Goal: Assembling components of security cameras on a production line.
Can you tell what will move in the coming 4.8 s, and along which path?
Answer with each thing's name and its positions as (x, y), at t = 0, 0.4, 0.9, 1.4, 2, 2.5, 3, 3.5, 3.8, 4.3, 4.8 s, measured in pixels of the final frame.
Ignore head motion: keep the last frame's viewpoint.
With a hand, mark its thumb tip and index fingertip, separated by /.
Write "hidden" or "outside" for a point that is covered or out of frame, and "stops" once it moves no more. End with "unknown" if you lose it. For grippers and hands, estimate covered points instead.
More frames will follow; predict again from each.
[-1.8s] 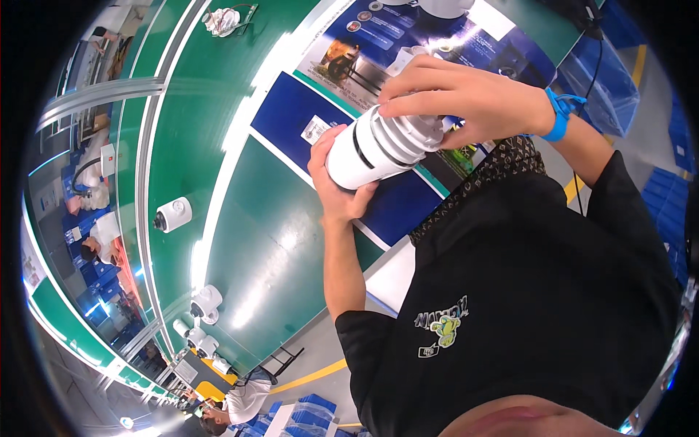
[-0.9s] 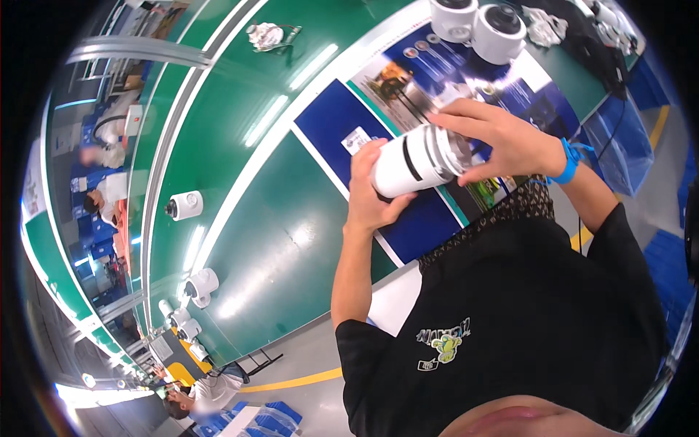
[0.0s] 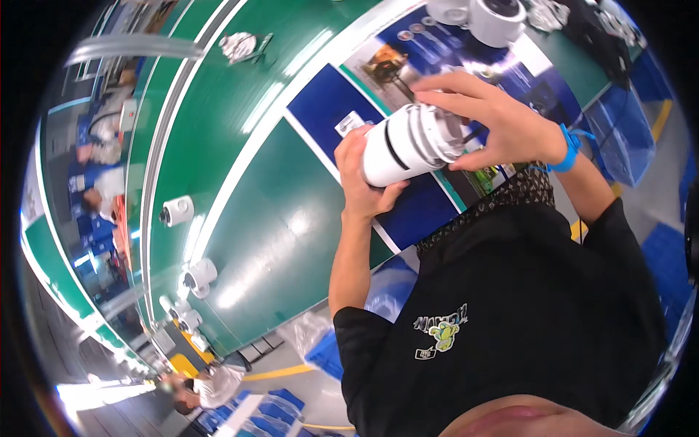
white cylindrical housing with fitted inner assembly: (408, 145) (420, 142) (405, 139) (389, 115) (376, 130) (377, 131) (414, 162) (403, 160) (407, 161) (455, 134) (463, 147)
white motor assembly with wired circuit boards: (239, 46) (239, 46) (239, 46) (239, 46) (206, 108) (210, 100) (396, 50) (385, 58) stops
white cylindrical housing with black dome: hidden (277, 16) (277, 16) (277, 16) (277, 16) (277, 16) (277, 16) (250, 75) (327, 118) (331, 114) (331, 114)
left hand: (413, 181)/(364, 135) (422, 173)/(385, 123) (418, 169)/(375, 124) (359, 131)/(312, 108) (207, 100)/(191, 108) (207, 107)/(189, 101) (382, 48)/(343, 14) (262, 73)/(237, 60) (346, 124)/(313, 87) (460, 165)/(425, 100) (458, 163)/(443, 123)
right hand: (461, 153)/(419, 98) (463, 149)/(425, 100) (442, 148)/(393, 98) (397, 109)/(383, 68) (377, 125)/(364, 90) (379, 131)/(360, 95) (410, 157)/(369, 133) (406, 150)/(365, 127) (416, 156)/(370, 124) (482, 191)/(452, 81) (493, 177)/(475, 109)

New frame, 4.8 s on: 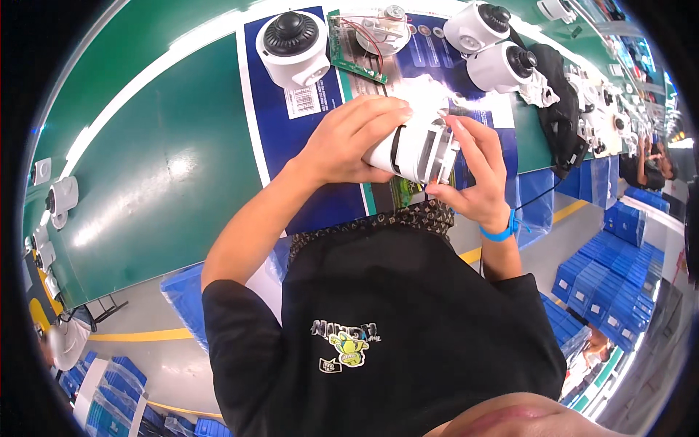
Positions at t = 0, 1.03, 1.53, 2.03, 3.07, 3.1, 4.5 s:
white cylindrical housing with fitted inner assembly: (411, 147) (396, 144) (402, 137) (396, 123) outside outside (108, 54)
white cylindrical housing with black dome: (476, 27) (476, 27) (476, 27) (476, 27) (476, 27) (476, 27) outside
left hand: (388, 162)/(409, 114) (389, 167)/(395, 102) (391, 162)/(399, 103) (399, 154)/(391, 88) unknown
right hand: (424, 189)/(451, 119) (396, 190)/(414, 112) (417, 178)/(422, 111) (395, 188)/(400, 87) (434, 142)/(441, 119) (430, 142)/(436, 120) (448, 131)/(463, 100)

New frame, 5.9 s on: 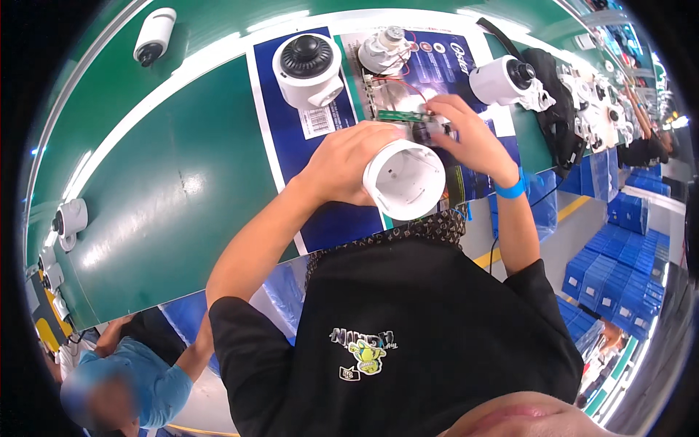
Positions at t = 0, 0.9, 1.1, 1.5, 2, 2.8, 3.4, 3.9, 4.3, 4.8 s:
white motor assembly with wired circuit boards: (386, 52) (393, 59) (388, 60) (390, 64) (397, 67) (392, 71) (394, 70) (392, 72) stops
white cylindrical housing with black dome: (402, 178) (413, 197) (410, 195) (401, 170) (375, 158) (370, 154) stops
left hand: (395, 190)/(403, 139) (402, 203)/(414, 154) (399, 204)/(413, 154) (394, 203)/(397, 133) (369, 206)/(374, 119) (361, 194)/(372, 114) stops
right hand: (437, 129)/(429, 106) (377, 129)/(355, 99) (399, 137)/(369, 114) (441, 143)/(432, 126) (498, 122)/(485, 101) (455, 137)/(447, 118) (453, 140)/(450, 123) stops

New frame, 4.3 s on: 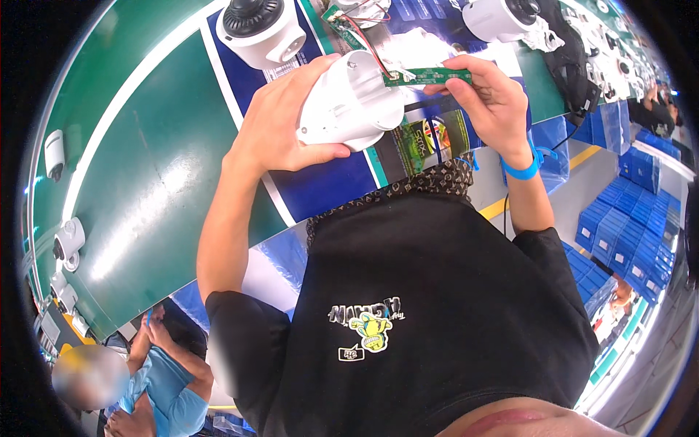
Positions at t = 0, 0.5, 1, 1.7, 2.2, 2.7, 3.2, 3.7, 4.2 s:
white motor assembly with wired circuit boards: (360, 10) (358, 13) (357, 15) (369, 12) (369, 17) (392, 36) (391, 39) (420, 44) (455, 78)
left hand: (343, 150)/(339, 58) (344, 149)/(337, 58) (350, 151)/(347, 63) (348, 152)/(345, 67) (341, 142)/(320, 55) (346, 142)/(329, 58) (343, 139)/(331, 63) (343, 150)/(325, 67) (349, 158)/(338, 77)
right hand: (451, 81)/(441, 63) (448, 80)/(436, 61) (402, 91)/(396, 71) (405, 53)/(402, 50) (386, 31)/(363, 28) (416, 99)/(389, 62) (417, 124)/(401, 89) (435, 149)/(425, 131) (415, 177)/(423, 158)

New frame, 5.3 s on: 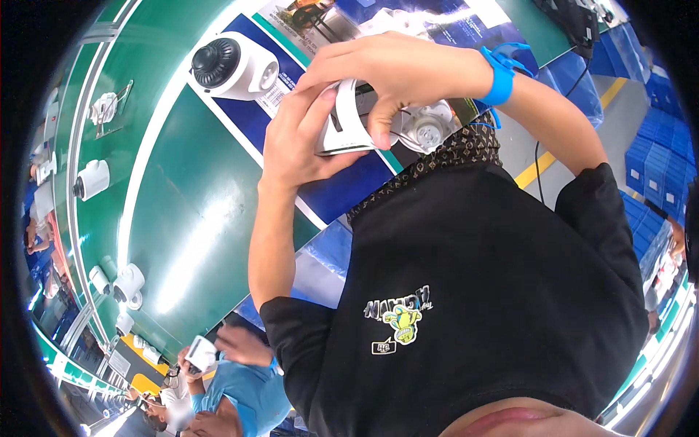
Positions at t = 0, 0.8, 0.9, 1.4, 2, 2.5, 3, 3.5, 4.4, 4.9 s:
white motor assembly with wired circuit boards: (426, 127) (419, 124) (421, 119) (425, 120) (402, 73) (393, 80) (376, 81) (364, 76) (316, 86) (317, 123)
white cylindrical housing with black dome: (346, 118) (348, 107) (353, 107) (340, 96) (340, 101) (348, 103) (338, 102) (330, 99) (312, 89) (318, 122)
left hand: (361, 145)/(336, 89) (363, 141)/(333, 80) (365, 138)/(334, 79) (354, 130)/(313, 70) (353, 132)/(314, 77) (361, 133)/(322, 82) (356, 126)/(318, 83) (354, 124)/(308, 80) (356, 110)/(302, 51) (344, 143)/(315, 77)
right hand: (381, 130)/(303, 77) (367, 109)/(308, 56) (397, 103)/(345, 48) (447, 125)/(413, 85) (407, 113)/(404, 37) (396, 113)/(380, 48) (386, 106)/(363, 45) (366, 103)/(350, 43) (324, 130)/(312, 18) (329, 155)/(300, 86)

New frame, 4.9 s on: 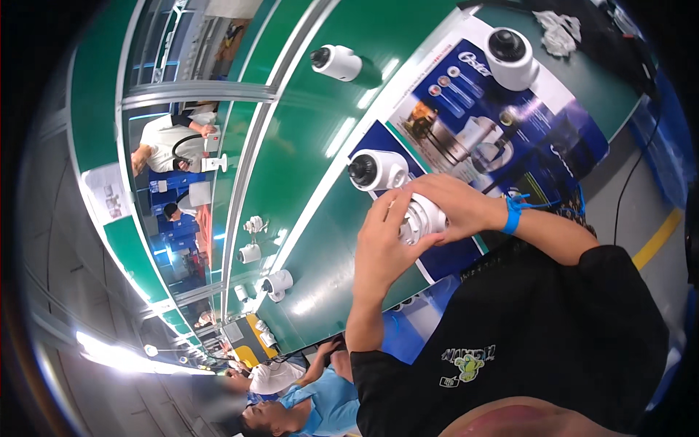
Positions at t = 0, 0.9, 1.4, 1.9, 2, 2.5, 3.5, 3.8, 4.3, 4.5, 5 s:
white motor assembly with wired circuit boards: (417, 221) (429, 213) (434, 173) (430, 147) hidden hidden hidden hidden hidden hidden hidden
white cylindrical housing with black dome: (378, 170) (378, 170) (378, 170) (378, 170) (378, 170) (378, 170) (378, 170) (378, 170) (375, 180) (367, 160) (391, 134)
white cylindrical housing with black dome: (418, 220) (423, 220) (433, 188) (440, 178) (441, 166) (461, 155) (335, 99) (335, 93) (330, 90) stops
left hand: (437, 237)/(411, 189) (467, 237)/(428, 179) (449, 206)/(412, 136) (467, 216)/(425, 121) (475, 213)/(404, 111) (496, 221)/(425, 119) (350, 94)/(322, 65) (346, 92)/(317, 56) (395, 171)/(375, 154) (375, 175)/(357, 134) (436, 148)/(398, 113)
right hand: (430, 240)/(405, 190) (431, 237)/(415, 187) (445, 219)/(438, 139) (472, 182)/(435, 147) (481, 137)/(434, 143) (476, 128)/(431, 138) (435, 157)/(437, 151) (437, 151)/(439, 145) (442, 133)/(437, 129) (438, 121)/(429, 109) (398, 48)/(368, 16)

